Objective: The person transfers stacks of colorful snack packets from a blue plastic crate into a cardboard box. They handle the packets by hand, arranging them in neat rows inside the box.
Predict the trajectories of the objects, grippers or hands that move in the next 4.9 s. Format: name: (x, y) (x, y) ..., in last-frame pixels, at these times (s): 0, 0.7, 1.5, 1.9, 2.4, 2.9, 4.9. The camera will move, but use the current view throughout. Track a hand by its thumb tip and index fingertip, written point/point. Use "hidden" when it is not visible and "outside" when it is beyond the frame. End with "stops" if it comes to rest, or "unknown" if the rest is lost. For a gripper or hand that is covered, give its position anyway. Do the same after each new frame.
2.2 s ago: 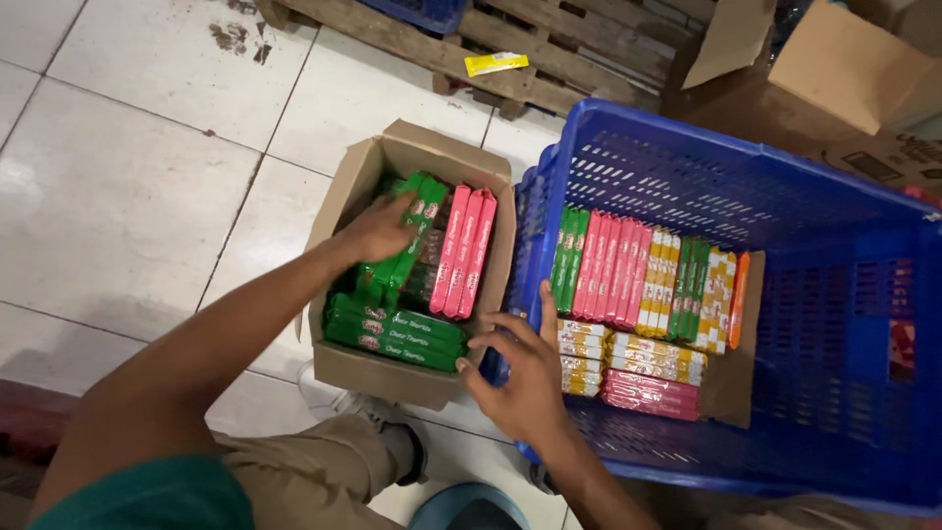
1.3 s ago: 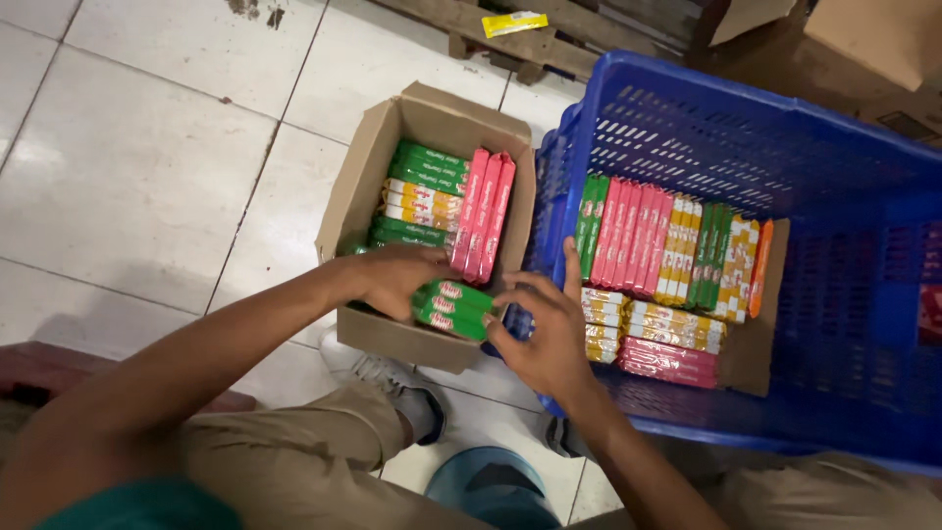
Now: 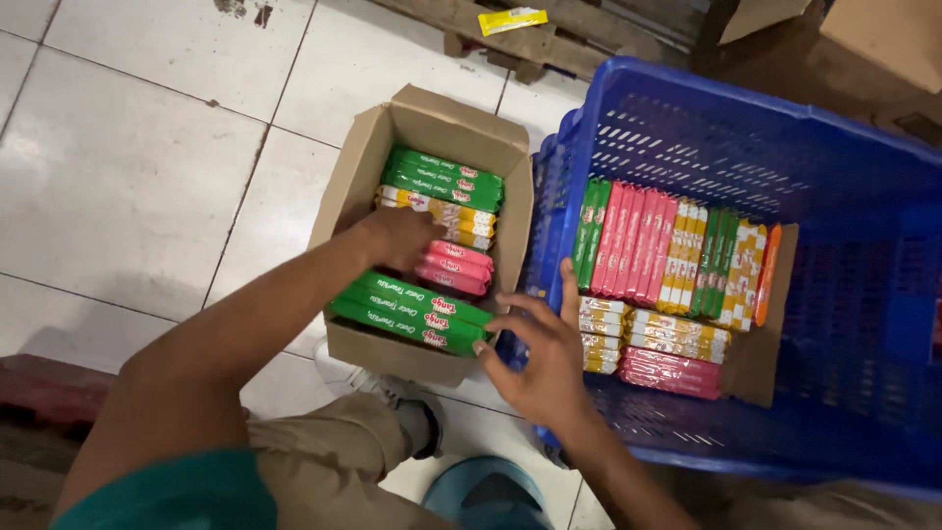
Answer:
green wafer packet bundle: (412, 314) (411, 328) (444, 198) (436, 232) stops
left hand: (420, 265)/(440, 239) (415, 342)/(441, 296) (434, 230)/(453, 177) (424, 253)/(442, 208) (461, 280)/(464, 225) (437, 294)/(445, 260) (609, 381)/(588, 355)
right hand: (480, 345)/(491, 334) (482, 346)/(491, 333) (477, 348)/(491, 331) (472, 349)/(488, 333) (471, 353)/(487, 339) (482, 356)/(499, 335) (743, 376)/(750, 379)

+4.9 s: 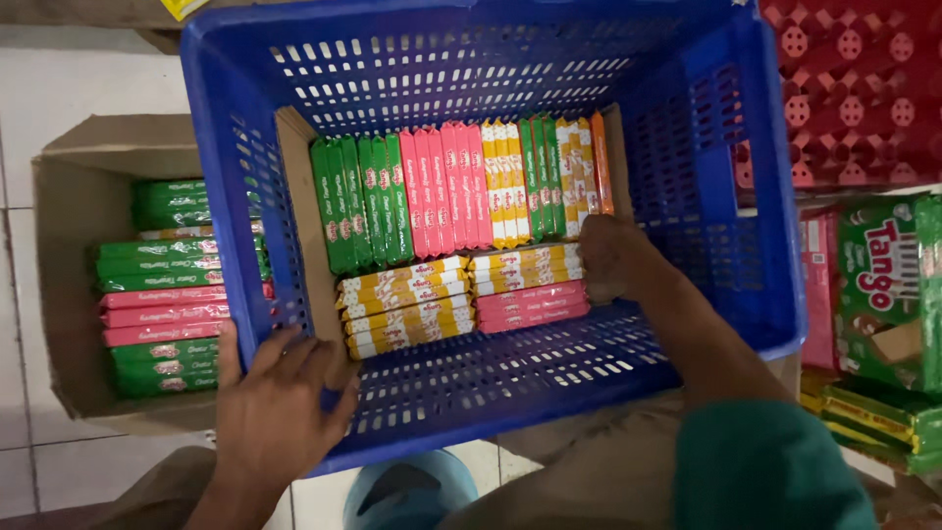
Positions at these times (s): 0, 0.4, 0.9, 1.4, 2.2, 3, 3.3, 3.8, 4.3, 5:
yellow and white wafer packet bundle: (527, 268) (527, 268) (527, 268) (545, 260) (471, 275) (77, 203) (168, 193) (194, 212) (178, 211) (161, 234)
left hand: (356, 377)/(332, 357) (354, 370)/(334, 358) (357, 370)/(335, 354) (359, 374)/(338, 344) (367, 391)/(333, 331) (66, 271)/(10, 172) (156, 232)/(162, 163) (210, 241)/(212, 184) (223, 266)/(225, 207) (347, 419)/(331, 359)
right hand: (606, 278)/(614, 278) (598, 279)/(602, 265) (605, 271)/(610, 259) (520, 263)/(516, 248) (522, 328)/(475, 204) (179, 470)/(160, 396) (203, 446)/(200, 392) (209, 448)/(194, 397) (204, 450)/(209, 399) (515, 295)/(503, 264)

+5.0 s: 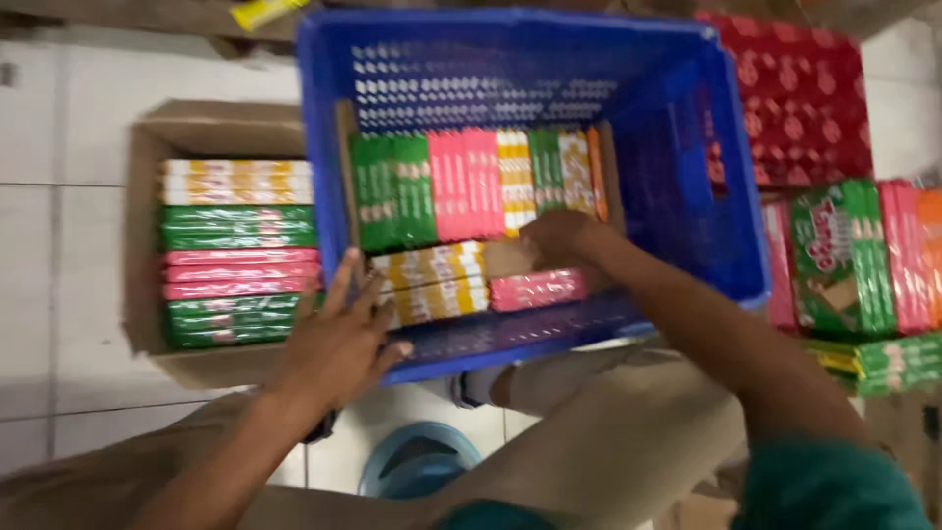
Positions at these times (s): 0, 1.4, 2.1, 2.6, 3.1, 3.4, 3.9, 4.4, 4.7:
pink wafer packet bundle: (537, 290) (531, 268) (515, 245) (172, 374) (164, 343) (216, 346) (210, 360) stops
left hand: (403, 348)/(385, 303) (400, 328)/(381, 300) (407, 338)/(393, 269) (233, 430)/(142, 312) (198, 363)/(166, 305) (231, 368)/(241, 316) (285, 383)/(251, 316) (283, 364)/(266, 306) (334, 332)/(338, 308)
right hand: (528, 271)/(516, 247) (530, 283)/(498, 252) (527, 293)/(548, 164) (223, 435)/(181, 235) (344, 395)/(315, 327) (341, 394)/(313, 320) (339, 399)/(314, 326) (356, 388)/(324, 311) (440, 252)/(429, 216)

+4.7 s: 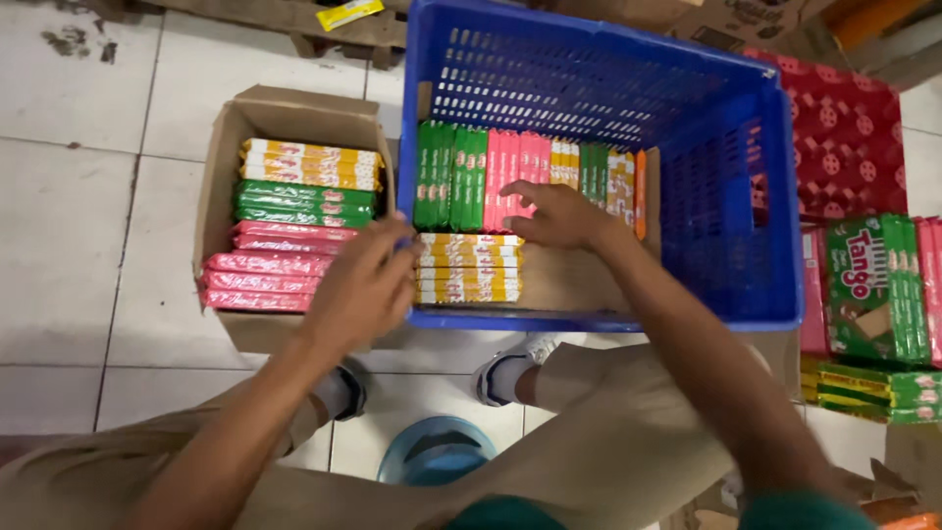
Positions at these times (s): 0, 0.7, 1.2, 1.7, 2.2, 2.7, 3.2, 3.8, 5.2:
yellow and white wafer packet bundle: (468, 250) (468, 250) (471, 244) (485, 222) (469, 229) (532, 180) (306, 174) (261, 194) (289, 238)
left hand: (410, 273)/(420, 250) (436, 306)/(445, 280) (430, 304)/(441, 280) (434, 305)/(438, 284) (431, 298)/(435, 283) (432, 290)/(433, 248) (372, 260)/(297, 127) (276, 236)/(272, 172) (335, 268)/(351, 230)
right hand: (506, 227)/(500, 196) (515, 263)/(520, 265) (522, 257)/(523, 262) (499, 233)/(495, 226) (467, 257)/(462, 224) (534, 208)/(556, 121) (359, 231)/(366, 70) (400, 323)/(385, 261) (400, 315)/(385, 249)

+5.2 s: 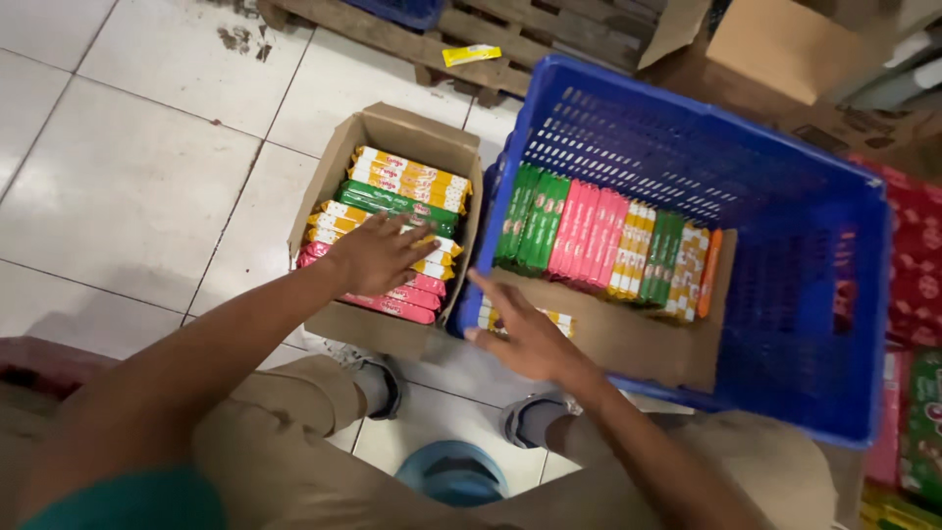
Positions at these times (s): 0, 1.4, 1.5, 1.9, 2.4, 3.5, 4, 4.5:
yellow and white wafer packet bundle: (530, 319) (518, 303) (519, 290) (518, 304) (594, 241) (384, 150) (408, 200) (394, 202)
left hand: (417, 276)/(438, 245) (514, 324)/(507, 299) (514, 324)/(506, 299) (511, 322)/(502, 301) (498, 324)/(496, 302) (368, 178)/(381, 138) (381, 221)/(418, 178) (417, 213)/(412, 182)
right hand: (474, 334)/(472, 271) (509, 328)/(493, 302) (515, 321)/(500, 282) (523, 335)/(508, 289) (616, 287)/(619, 204) (424, 343)/(439, 298) (419, 338)/(438, 296) (419, 335)/(440, 295)

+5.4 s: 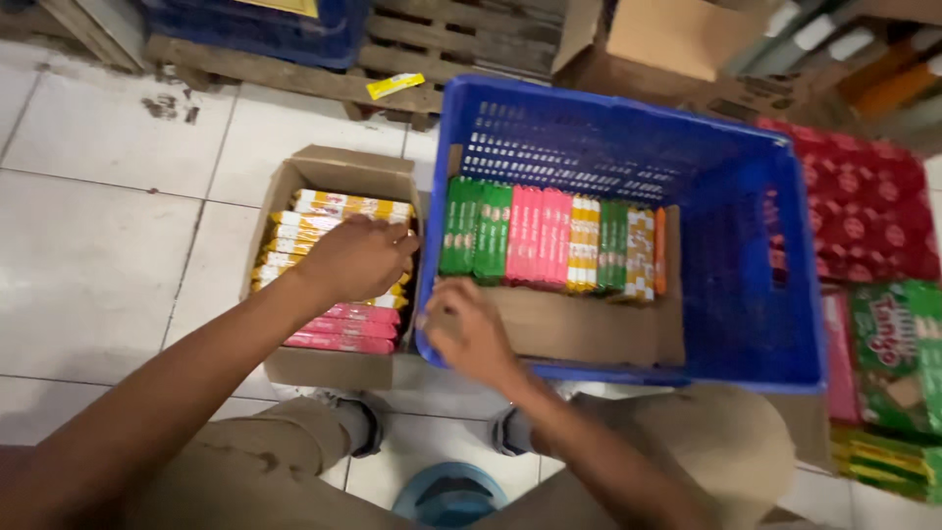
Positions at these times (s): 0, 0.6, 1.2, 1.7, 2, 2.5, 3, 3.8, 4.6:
green wafer packet bundle: (461, 227) (461, 227) (462, 223) (472, 194) (466, 193) (471, 187) (509, 174) (348, 165) (338, 193)
left hand: (402, 270)/(402, 257) (452, 322)/(454, 295) (457, 313)/(454, 290) (456, 319)/(452, 294) (458, 315)/(453, 292) (459, 316)/(453, 294) (461, 317)/(459, 273) (359, 210)/(344, 123) (348, 226)/(380, 188)
right hand: (425, 325)/(426, 308) (468, 282)/(475, 274) (470, 276)/(477, 283) (492, 195)/(484, 169) (465, 232)/(462, 167) (471, 224)/(470, 158) (521, 209)/(527, 108) (426, 279)/(453, 172) (393, 351)/(391, 303)

